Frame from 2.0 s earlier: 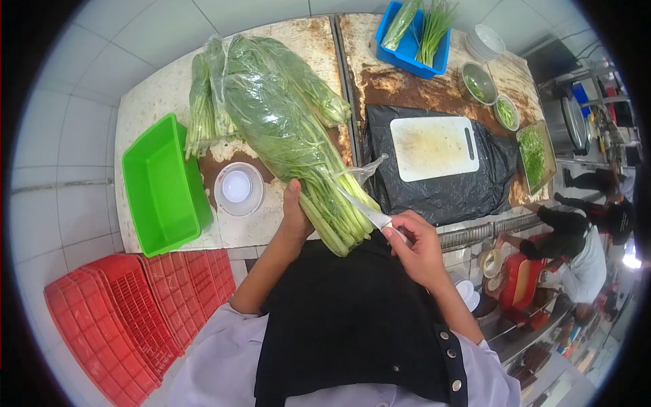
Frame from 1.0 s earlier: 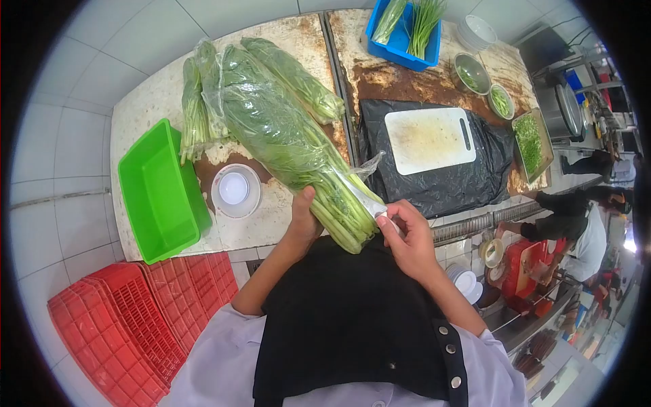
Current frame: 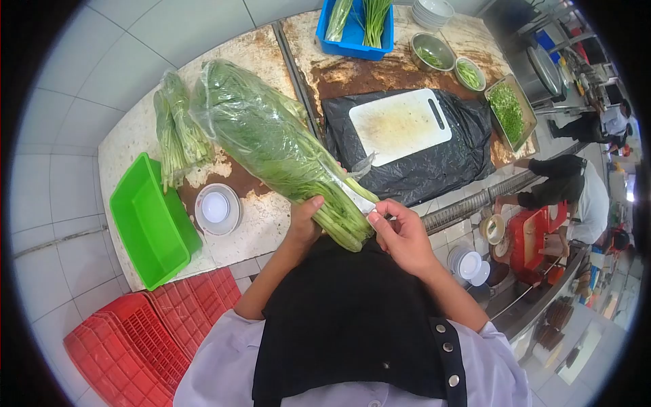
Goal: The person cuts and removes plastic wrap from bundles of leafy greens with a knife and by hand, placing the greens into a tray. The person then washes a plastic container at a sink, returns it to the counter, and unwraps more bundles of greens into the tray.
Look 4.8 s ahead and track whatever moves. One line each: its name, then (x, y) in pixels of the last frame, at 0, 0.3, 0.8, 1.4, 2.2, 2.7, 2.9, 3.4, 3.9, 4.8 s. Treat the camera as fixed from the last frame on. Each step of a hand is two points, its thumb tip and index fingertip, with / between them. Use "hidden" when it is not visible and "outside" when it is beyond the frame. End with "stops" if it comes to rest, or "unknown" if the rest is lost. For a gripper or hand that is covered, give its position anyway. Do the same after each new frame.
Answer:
large bundle of leafy greens: (277, 151) (269, 155) (307, 159) (298, 156) (389, 141) (379, 157) (415, 134) (466, 128) (505, 188) (512, 245)
white-handled knife: (364, 206) (359, 205) (458, 129) (400, 128) stops
clear plastic wrap: (261, 134) (254, 139) (298, 139) (287, 127) (387, 112) (363, 115) (387, 96) (462, 93) (521, 162) (531, 244)
left hand: (319, 197)/(329, 162) (318, 205)/(327, 170) (335, 216)/(337, 191) (282, 182)/(332, 163) (370, 151)/(399, 131) (353, 177)/(384, 143) (421, 166)/(417, 128) (469, 171)/(456, 160) (454, 215)/(434, 217) (460, 294)/(448, 305)
right hand: (371, 217)/(369, 221) (368, 217)/(366, 221) (446, 154)/(440, 153) (404, 137)/(414, 118) (434, 103)/(428, 106) (467, 128)/(460, 104) (472, 198)/(456, 153) (489, 200)/(465, 155) (501, 239)/(474, 196) (501, 265)/(485, 245)

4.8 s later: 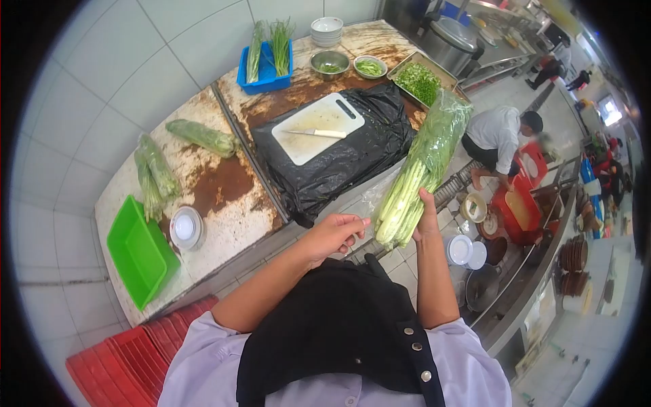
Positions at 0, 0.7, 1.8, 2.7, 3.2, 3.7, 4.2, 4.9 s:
large bundle of leafy greens: (425, 168) (388, 198) (376, 224) (232, 281) (106, 263) (90, 246) (93, 249) (108, 257)
clear plastic wrap: (432, 151) (380, 164) (357, 189) (220, 243) (96, 241) (72, 214) (67, 223) (97, 297)
left hand: (367, 221)/(361, 236) (360, 272)/(359, 269) (351, 204)/(351, 211) (213, 266)/(208, 260) (79, 243)/(80, 238) (54, 208)/(55, 203) (38, 232)/(42, 233) (77, 300)/(83, 298)
right hand: (421, 190)/(400, 182) (386, 201)/(364, 201) (385, 229)/(362, 230) (308, 258)/(278, 270) (135, 251)/(142, 264) (109, 245)/(116, 246) (121, 251)/(124, 254) (128, 262)/(131, 245)

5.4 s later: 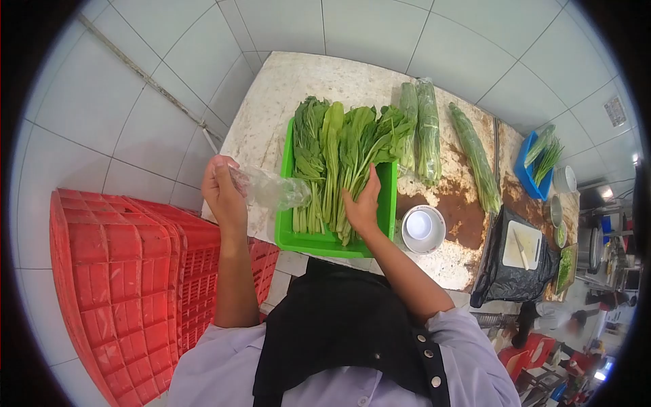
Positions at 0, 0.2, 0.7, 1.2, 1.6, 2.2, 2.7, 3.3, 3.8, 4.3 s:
white-handled knife: (521, 249) (521, 249) (521, 249) (521, 249) (521, 249) (521, 249) (521, 249) (521, 249) (521, 249) (525, 263)
clear plastic wrap: (273, 189) (278, 195) (271, 205) (293, 208) (393, 240) (484, 311) (491, 327) (492, 274) (485, 253) (485, 253)
slim wrapped bundle of greens: (475, 158) (475, 158) (475, 158) (475, 158) (475, 158) (475, 158) (471, 159) (478, 165) (506, 210) (519, 256)
left hand: (216, 159)/(235, 169) (221, 160)/(241, 173) (213, 175)/(233, 185) (235, 172)/(255, 184) (397, 197)/(400, 214) (507, 267)/(510, 250) (486, 159)/(464, 146) (483, 155)/(479, 158) (502, 208)/(507, 202) (518, 246)/(519, 251)
right hand: (348, 191)/(376, 167) (344, 198)/(369, 170) (357, 204)/(373, 183) (340, 229)/(335, 211) (437, 214)/(403, 207) (507, 319)/(506, 311) (508, 335)/(508, 331) (514, 281)/(511, 274) (527, 264)/(530, 258) (527, 271)/(528, 270)

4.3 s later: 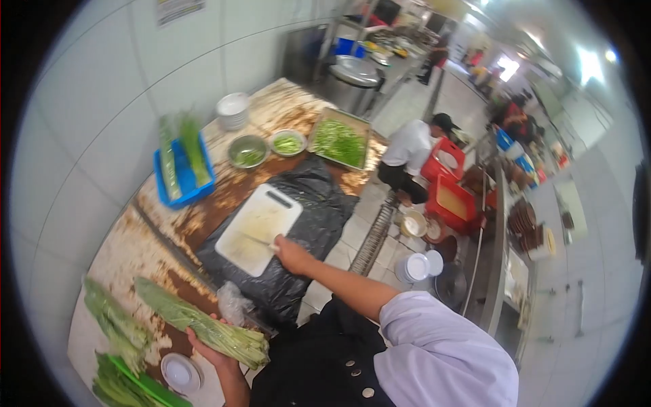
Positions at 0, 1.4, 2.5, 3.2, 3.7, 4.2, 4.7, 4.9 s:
white-handled knife: (269, 244) (413, 288) (413, 274) (410, 276) (409, 279) (404, 288) stops
slim wrapped bundle of greens: (201, 324) (336, 301) (337, 280) (349, 274) (349, 267) (336, 284) (335, 285) (331, 290)
left hand: (186, 328)/(203, 313) (313, 308)/(318, 276) (318, 287)/(314, 257) (351, 287)/(327, 251) (346, 290)/(338, 255) (348, 289)/(328, 265) (348, 288)/(326, 265) (328, 300)/(322, 269)
right hand: (275, 250)/(277, 245) (430, 289)/(418, 278) (430, 273)/(418, 262) (423, 279)/(411, 266) (423, 282)/(414, 268) (421, 290)/(409, 280) stops

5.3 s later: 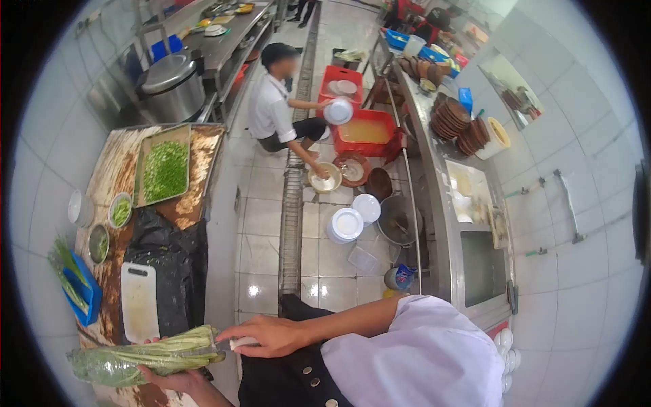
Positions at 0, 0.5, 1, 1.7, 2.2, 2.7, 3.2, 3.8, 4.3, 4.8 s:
white-handled knife: (230, 345) (239, 327) (262, 292) (235, 214) (163, 183) (190, 194) (221, 358) outside outside outside
slim wrapped bundle of greens: (148, 358) (154, 342) (167, 324) (164, 270) (126, 249) (96, 294) (167, 361) outside outside outside
left hand: (139, 363)/(138, 344) (144, 343)/(150, 326) (162, 324)/(165, 306) (164, 267)/(167, 259) (113, 247)/(122, 242) (84, 304)/(90, 287) (154, 377)/(163, 346) outside outside outside
right hand: (241, 352)/(221, 338) (246, 337)/(229, 320) (264, 305)/(251, 286) (247, 253)/(255, 224) (191, 224)/(204, 199) (232, 216)/(224, 198) (272, 328)/(244, 325) outside outside outside

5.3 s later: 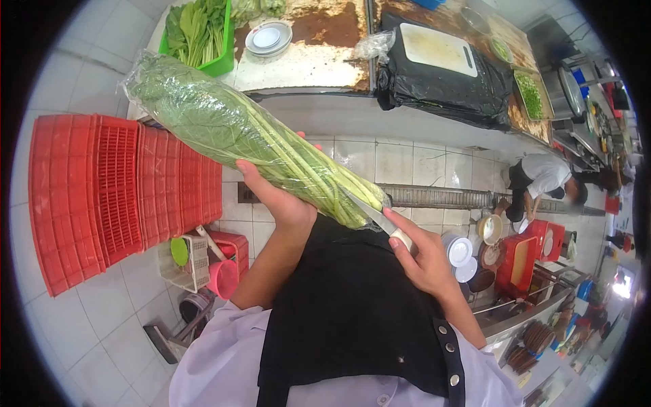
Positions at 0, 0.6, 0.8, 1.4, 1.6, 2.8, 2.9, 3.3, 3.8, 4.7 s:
white-handled knife: (387, 225) (389, 218) (385, 215) (396, 208) (403, 200) (411, 46) (422, 57) (435, 58) stops
slim wrapped bundle of greens: (252, 140) (258, 137) (252, 138) (267, 131) (275, 117) (255, 186) (263, 175) (401, 112) (565, 203) (567, 201)
left hand: (233, 165)/(271, 126) (242, 170)/(284, 127) (269, 170)/(297, 134) (321, 167)/(329, 141) (333, 158)/(328, 135) (276, 231)/(248, 210) (286, 210)/(258, 183) (396, 153)/(381, 127) (555, 229)/(553, 214) (554, 225)/(553, 204)
right hand: (394, 241)/(390, 209) (394, 234)/(390, 202) (390, 231)/(386, 198) (397, 223)/(410, 191) (402, 214)/(419, 183) (406, 62)/(431, 59) (403, 76)/(434, 68) (431, 231)/(432, 224) (527, 262)/(547, 246) (556, 243)/(554, 242)

